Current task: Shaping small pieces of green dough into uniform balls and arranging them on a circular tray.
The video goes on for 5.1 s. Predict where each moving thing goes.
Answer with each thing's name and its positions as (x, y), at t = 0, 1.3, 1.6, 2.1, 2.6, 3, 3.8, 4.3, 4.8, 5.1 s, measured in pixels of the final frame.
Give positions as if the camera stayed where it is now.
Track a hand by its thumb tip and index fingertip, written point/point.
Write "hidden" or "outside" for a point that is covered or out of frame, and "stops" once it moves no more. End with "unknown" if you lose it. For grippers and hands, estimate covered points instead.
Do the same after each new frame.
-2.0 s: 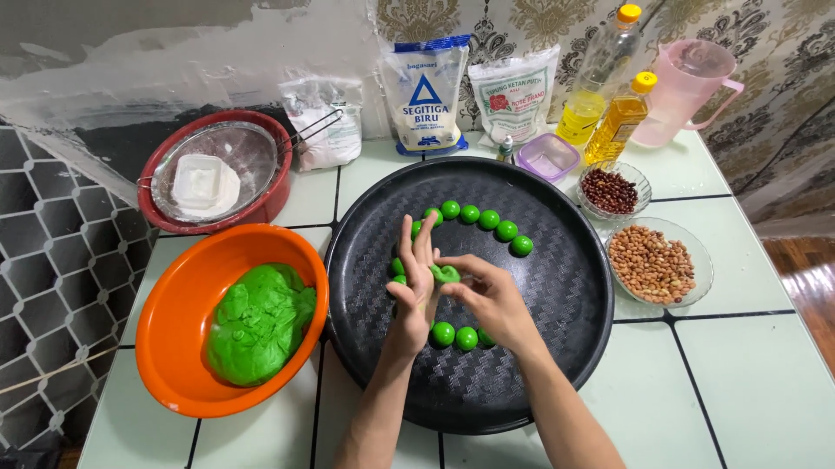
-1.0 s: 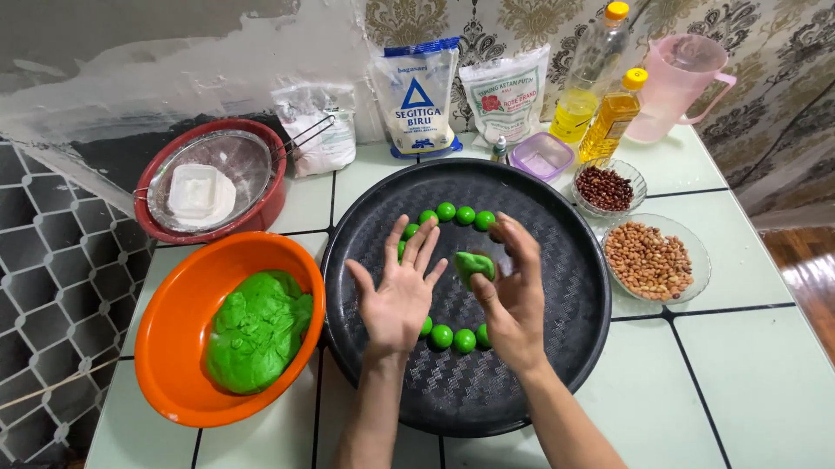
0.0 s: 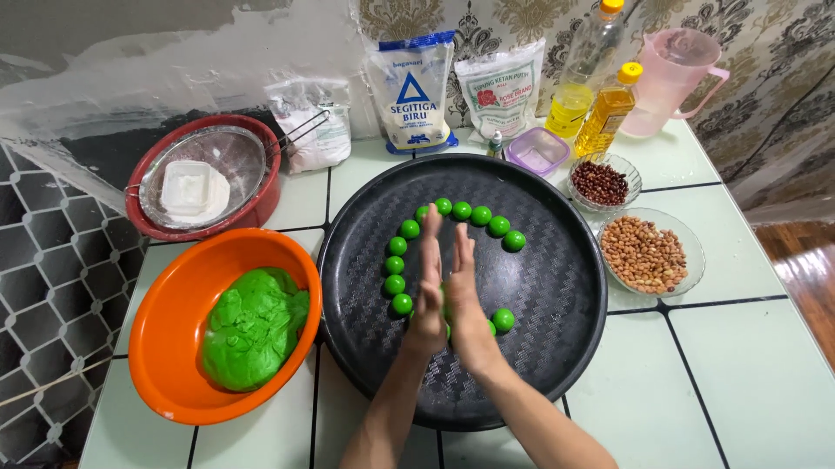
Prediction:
small piece of green dough: (445, 310) (468, 323) (457, 319) (477, 325) (483, 333) (480, 311) (435, 250) (426, 241) (440, 249) (406, 245)
left hand: (424, 297)/(428, 213) (423, 325)/(445, 232) (422, 298)/(443, 225) (430, 351)/(456, 245) (436, 306)/(453, 262) (463, 326)/(480, 250) (417, 234)/(446, 240) (389, 231)/(432, 216) (445, 250)/(460, 232) (391, 238)/(422, 251)
right hand: (452, 302)/(454, 239) (493, 254)/(501, 214) (451, 255)/(476, 203) (516, 308)/(522, 211) (548, 281)/(544, 202) (543, 266)/(551, 195) (446, 260)/(457, 214) (445, 265)/(435, 249) (469, 253)/(472, 233) (473, 250)/(466, 232)

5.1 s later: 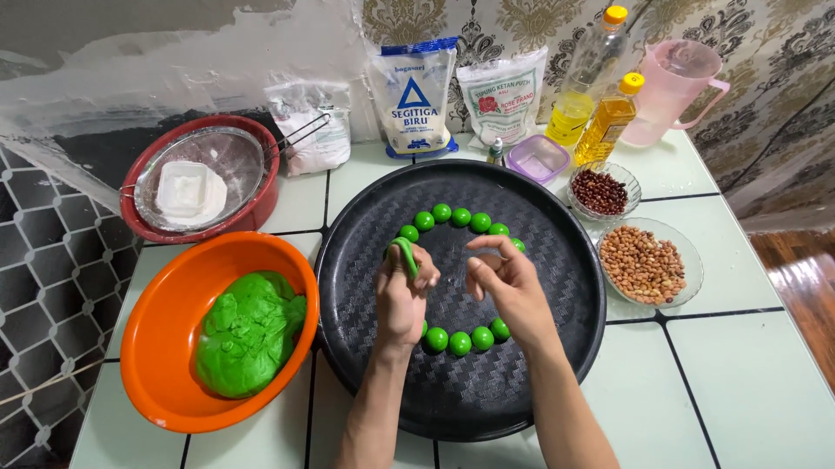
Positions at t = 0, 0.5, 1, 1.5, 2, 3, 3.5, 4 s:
small piece of green dough: (406, 255) (402, 256) (410, 251) (415, 260) (440, 301) (439, 347) (447, 347) (454, 339)
left hand: (391, 248)/(421, 262) (376, 248)/(417, 269) (409, 252)/(422, 228) (418, 257)/(400, 216) (430, 290)/(403, 231) (376, 345)/(403, 221) (398, 316)/(432, 229) (383, 328)/(423, 232)
right hand: (473, 261)/(466, 243) (460, 269)/(450, 251) (461, 270)/(451, 250) (458, 272)/(448, 251) (479, 265)/(472, 232) (455, 343)/(461, 258) (462, 338)/(469, 251) (479, 321)/(486, 230)

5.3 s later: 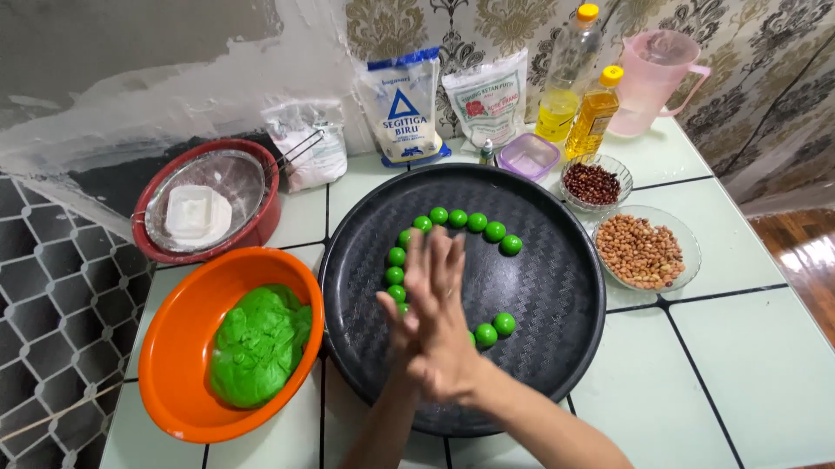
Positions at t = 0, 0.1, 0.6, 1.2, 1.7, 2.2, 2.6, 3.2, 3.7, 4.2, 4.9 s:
small piece of green dough: hidden hidden (426, 319) (417, 331) (405, 315) (414, 319) (419, 320) (425, 323) (431, 325) (426, 330) (419, 339)
left hand: (363, 296)/(394, 229) (356, 301)/(397, 230) (352, 296)/(400, 238) (349, 279)/(402, 236) (344, 272)/(387, 235) (362, 268)/(402, 235) (378, 296)/(417, 238) (367, 293)/(425, 245) (366, 277)/(428, 237) (359, 280)/(414, 242) (360, 283)/(411, 235)
right hand: (409, 362)/(410, 279) (402, 313)/(427, 247) (409, 301)/(422, 243) (423, 284)/(417, 241) (414, 323)/(410, 312) (419, 312)/(405, 271) (388, 328)/(399, 245) (397, 340)/(412, 248) (463, 276)/(489, 191) (386, 279)/(406, 215) (416, 256)/(424, 204)

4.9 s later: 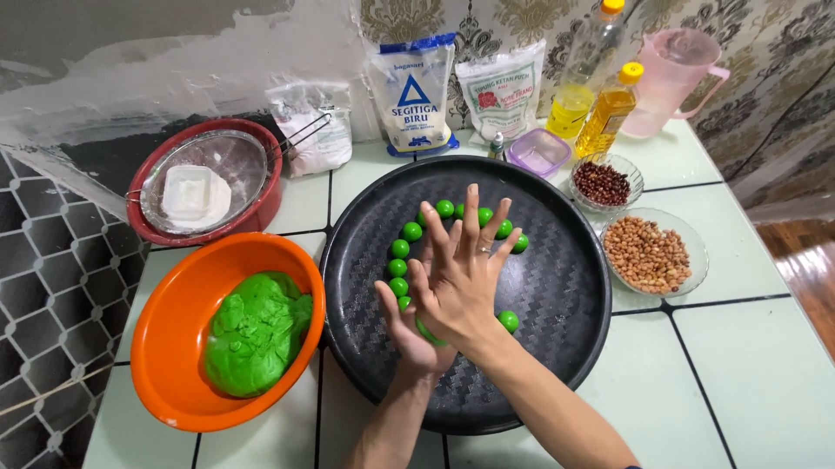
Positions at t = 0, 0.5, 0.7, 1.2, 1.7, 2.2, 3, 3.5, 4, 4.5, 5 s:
small piece of green dough: (431, 331) (420, 308) (426, 308) (416, 306) (431, 340) (440, 342) (434, 321) (429, 331) (434, 332) (441, 330) (446, 317)
left hand: (370, 271)/(424, 222) (350, 259)/(410, 212) (361, 254)/(425, 216) (354, 261)/(421, 219) (372, 282)/(454, 236) (377, 270)/(445, 221) (370, 266)/(435, 224) (374, 263)/(434, 233) (379, 267)/(439, 226) (391, 253)/(448, 223) (386, 250)/(454, 206)
right hand: (431, 245)/(442, 191) (422, 294)/(412, 278) (430, 301)/(426, 292) (430, 323)/(423, 291) (413, 275)/(437, 220) (434, 257)/(466, 192) (427, 235)/(455, 177) (415, 248)/(437, 193) (418, 252)/(442, 192) (424, 242)/(444, 186) (434, 243)/(452, 188)

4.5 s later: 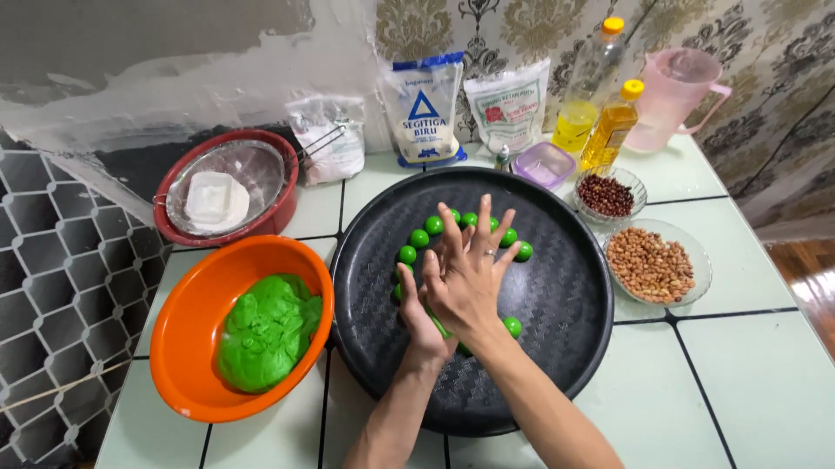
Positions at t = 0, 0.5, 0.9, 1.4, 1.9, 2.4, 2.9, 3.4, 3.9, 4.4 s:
small piece of green dough: (441, 324) (446, 314) (424, 300) (419, 298) (414, 300) (419, 300) (458, 301) (447, 302) stops
pinch of peanuts: hidden hidden hidden hidden hidden (642, 244) hidden hidden hidden (450, 304)
left hand: (395, 251)/(449, 225) (390, 247)/(455, 209) (367, 247)/(431, 210) (371, 247)/(422, 220) (375, 250)/(418, 226) (384, 250)/(423, 228) (425, 249)/(465, 230) (413, 251)/(457, 229) (412, 256)/(456, 233) (408, 256)/(450, 232)
right hand: (426, 241)/(446, 189) (436, 243)/(454, 192) (557, 224)/(558, 198) (636, 275)/(632, 266) (659, 272)/(638, 247) (639, 242)/(648, 236) (466, 297)/(461, 293) (451, 292)/(441, 295) (453, 299)/(450, 304) (464, 307)/(458, 301)

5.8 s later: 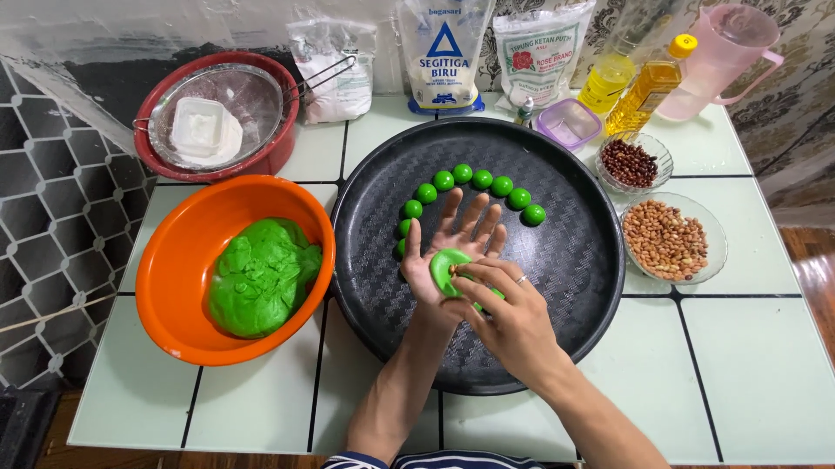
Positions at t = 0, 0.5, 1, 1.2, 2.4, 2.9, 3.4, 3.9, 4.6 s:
small piece of green dough: (451, 272) (452, 267) (453, 269) (455, 274) (468, 262) (454, 262) (452, 273) stops
left hand: (410, 222)/(455, 195) (411, 221)/(457, 192) (409, 231)/(463, 196) (402, 241)/(472, 194) (410, 214)/(458, 196) (405, 209)/(454, 190) (402, 213)/(477, 192) (391, 215)/(467, 180) (391, 210)/(459, 186)
right hand: (447, 301)/(452, 280) (462, 295)/(452, 290) (463, 286)/(460, 279) (463, 282)/(469, 251) (483, 263)/(477, 249) (470, 276)/(462, 256) (466, 295)/(452, 270) (453, 292)/(454, 266) (478, 293)/(462, 273)

